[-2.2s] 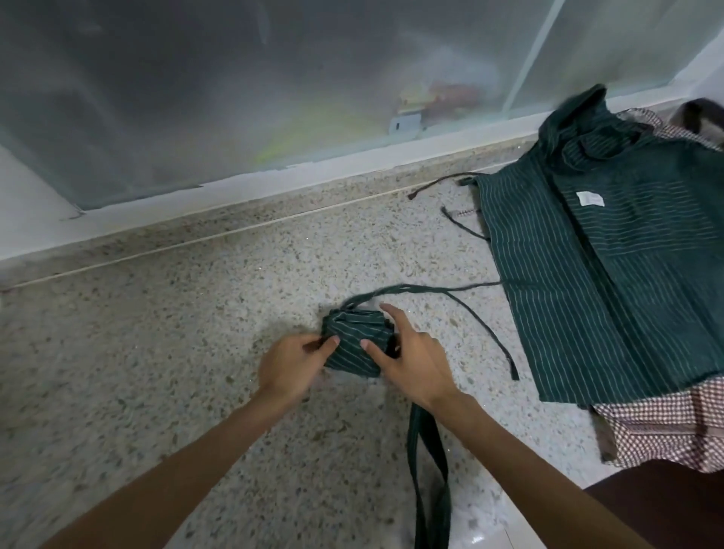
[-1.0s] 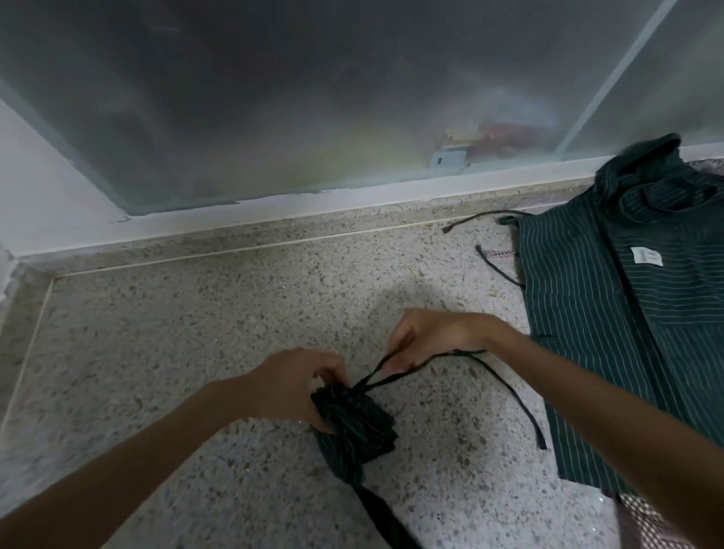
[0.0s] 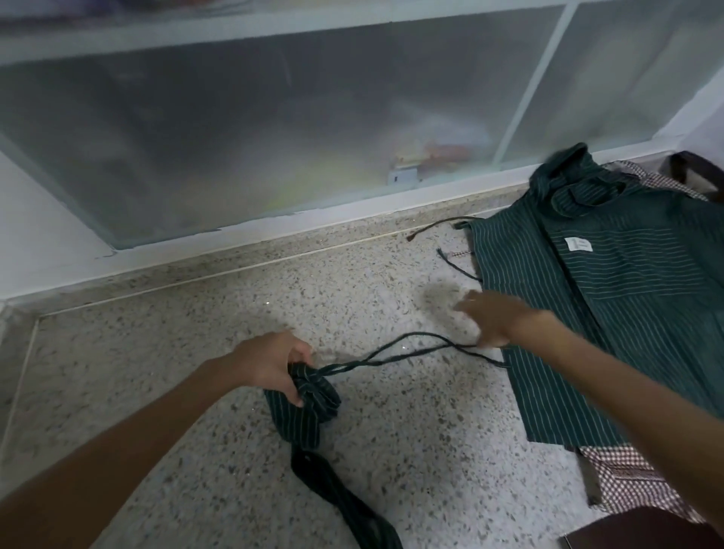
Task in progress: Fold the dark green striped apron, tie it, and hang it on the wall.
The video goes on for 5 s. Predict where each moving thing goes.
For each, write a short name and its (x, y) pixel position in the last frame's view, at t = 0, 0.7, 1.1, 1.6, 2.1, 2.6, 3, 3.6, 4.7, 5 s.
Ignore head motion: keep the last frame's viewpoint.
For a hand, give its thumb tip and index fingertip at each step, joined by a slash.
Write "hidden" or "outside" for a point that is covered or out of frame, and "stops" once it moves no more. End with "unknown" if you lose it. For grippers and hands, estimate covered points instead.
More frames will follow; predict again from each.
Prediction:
dark green striped apron: (303, 408) (327, 346) (342, 290) (332, 434) (314, 433) (322, 407) (327, 375) (349, 349) (317, 421) (321, 436)
left hand: (306, 410)/(316, 374) (334, 338)/(301, 342) (323, 282)/(317, 301) (327, 415)/(332, 405) (302, 424)/(328, 394) (312, 395)/(332, 371) (317, 375)/(341, 332) (344, 342)/(338, 335) (314, 412)/(337, 380) (313, 419)/(341, 393)
right hand: (472, 347)/(448, 312) (350, 328)/(354, 353) (384, 417)/(379, 438) (385, 394)/(378, 396) (446, 328)/(437, 322) (351, 361)/(346, 354) (410, 310)/(406, 329) (364, 367)/(364, 392) (366, 347)/(362, 353) (369, 348)/(368, 356)

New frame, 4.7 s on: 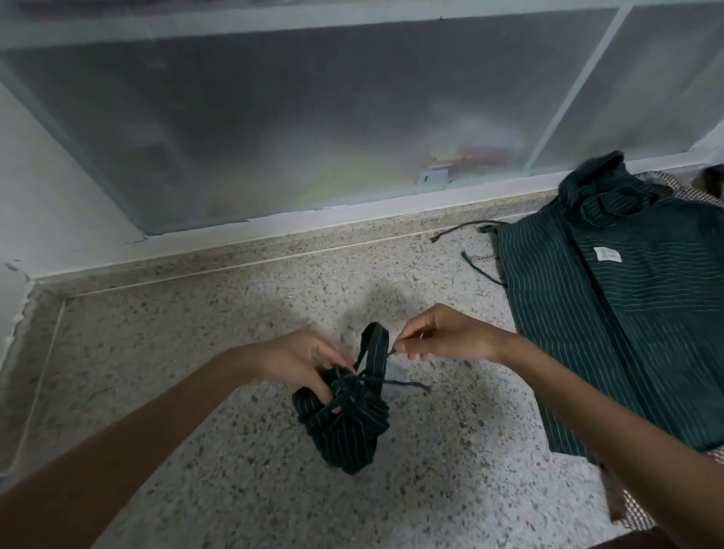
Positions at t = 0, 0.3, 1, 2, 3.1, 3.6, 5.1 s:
dark green striped apron: (345, 419) (349, 434) (345, 418) (311, 380) (348, 360) (354, 349) (352, 358)
left hand: (342, 409)/(366, 379) (342, 416)/(369, 392) (323, 402)/(352, 379) (291, 394)/(310, 358) (349, 354)/(345, 338) (348, 351)/(335, 322) (349, 346)/(349, 350)
right hand: (395, 347)/(390, 353) (399, 348)/(398, 356) (356, 370)/(354, 380) (486, 417)/(471, 398) (357, 326)/(360, 340) (361, 339)/(363, 349) (348, 361)/(355, 360)

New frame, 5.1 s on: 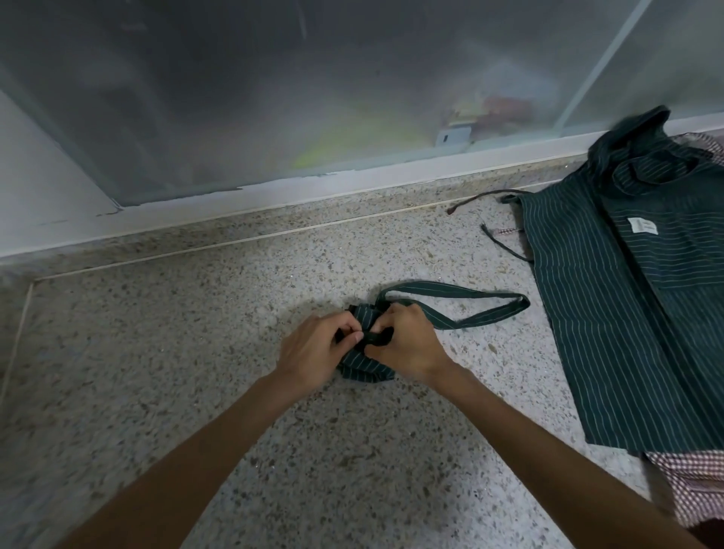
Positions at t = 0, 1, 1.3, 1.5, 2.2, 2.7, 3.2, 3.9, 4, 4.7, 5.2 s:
dark green striped apron: (365, 344) (377, 361) (374, 360) (374, 362) (384, 362) (385, 362) (381, 372) (381, 373) (386, 371) (377, 371) (378, 371)
left hand: (362, 331)/(362, 334) (372, 353)/(374, 347) (368, 351)/(369, 343) (367, 352)/(366, 346) (355, 386)/(372, 374) (387, 348)/(385, 342) (378, 357)/(379, 345) (378, 357)/(372, 361) (379, 359)/(374, 361) (376, 356)/(374, 354) (375, 380)/(376, 373)
right hand: (361, 347)/(369, 346) (368, 348)/(389, 359) (375, 356)/(392, 369) (376, 346)/(398, 370) (405, 362)/(402, 352) (400, 368)/(409, 362) (391, 350)/(386, 352) (389, 382)/(397, 377) (393, 378)/(397, 369) (383, 375)/(380, 370) (401, 374)/(404, 374)

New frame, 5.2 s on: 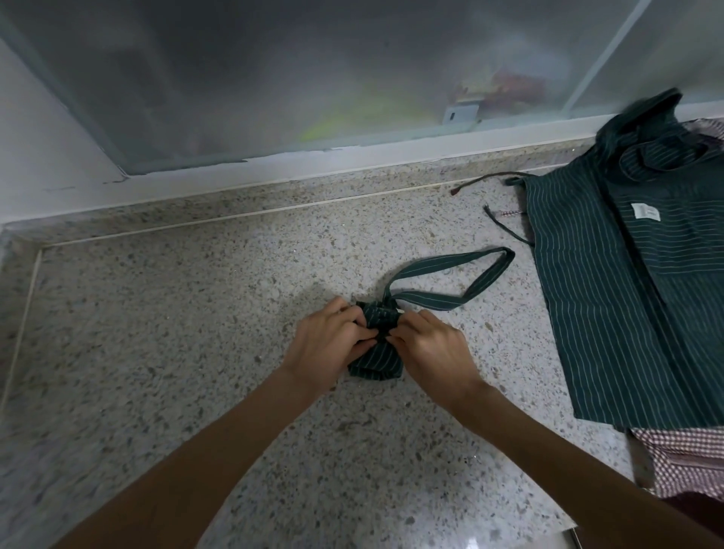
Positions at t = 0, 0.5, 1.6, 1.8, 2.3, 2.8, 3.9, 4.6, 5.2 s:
dark green striped apron: (377, 343) (376, 346) (380, 342) (393, 330) (376, 304) (409, 299) hidden hidden outside
left hand: (373, 351)/(375, 345) (373, 332)/(376, 323) (358, 330)/(368, 312) (417, 342)/(387, 312) (366, 325)/(361, 283) (405, 318)/(385, 292) unknown
right hand: (399, 347)/(401, 346) (391, 330)/(393, 331) (436, 333)/(422, 332) (432, 311)/(420, 292) (495, 300)/(521, 319) (558, 322)/(553, 324) unknown

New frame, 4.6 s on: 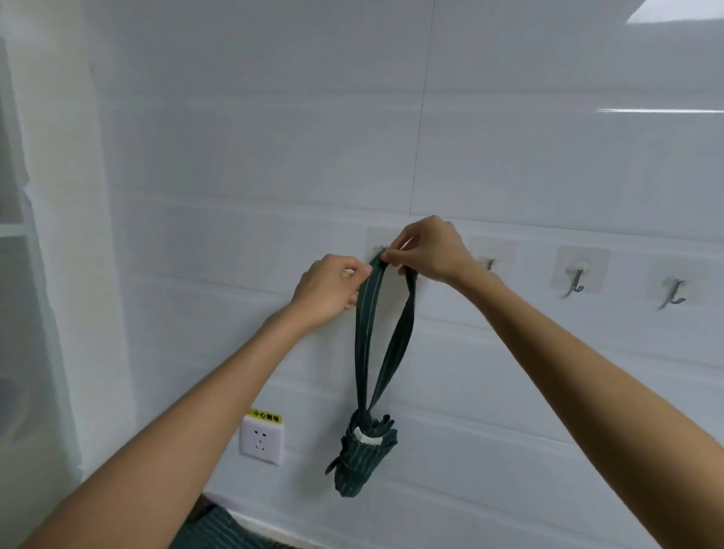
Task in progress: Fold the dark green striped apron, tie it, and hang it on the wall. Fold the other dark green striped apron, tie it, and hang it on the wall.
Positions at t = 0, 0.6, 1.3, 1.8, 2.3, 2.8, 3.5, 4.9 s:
dark green striped apron: (364, 452) (342, 445) (359, 450) (373, 451) (374, 453) (363, 446) stops
dark green striped apron: (221, 532) (221, 532) (221, 532) (221, 532) (221, 532) (221, 532) outside outside
left hand: (371, 265)/(372, 278) (358, 270)/(354, 287) (357, 478)/(344, 435) (362, 443)/(356, 429) (365, 449)/(365, 423) outside/(232, 544) outside outside
right hand: (380, 253)/(390, 255) (392, 264)/(383, 264) (386, 478)/(378, 419) (397, 456)/(393, 440) (394, 458)/(391, 437) (360, 529)/(355, 530) outside outside

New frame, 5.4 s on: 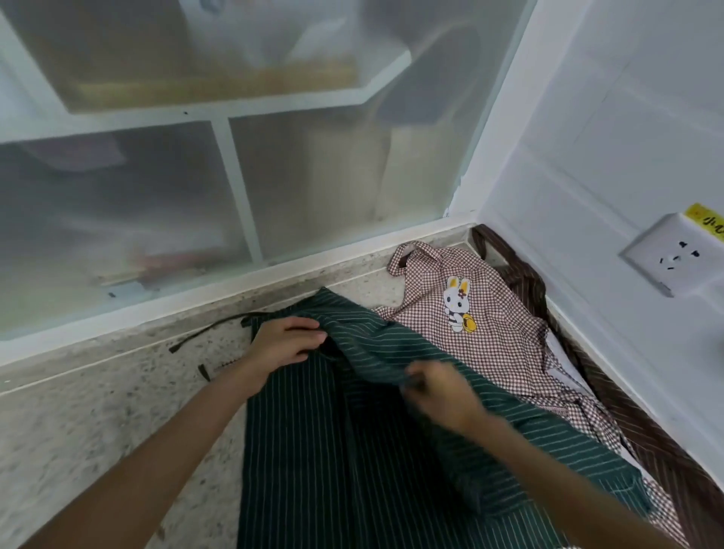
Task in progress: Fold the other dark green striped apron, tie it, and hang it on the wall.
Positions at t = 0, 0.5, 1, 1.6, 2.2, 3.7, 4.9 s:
dark green striped apron: (385, 436) (436, 433) outside hidden hidden hidden hidden
left hand: (328, 333)/(323, 325) (386, 298)/(392, 314) (287, 526)/(285, 476) outside unknown
right hand: (403, 386)/(400, 389) (496, 337)/(488, 328) outside outside unknown

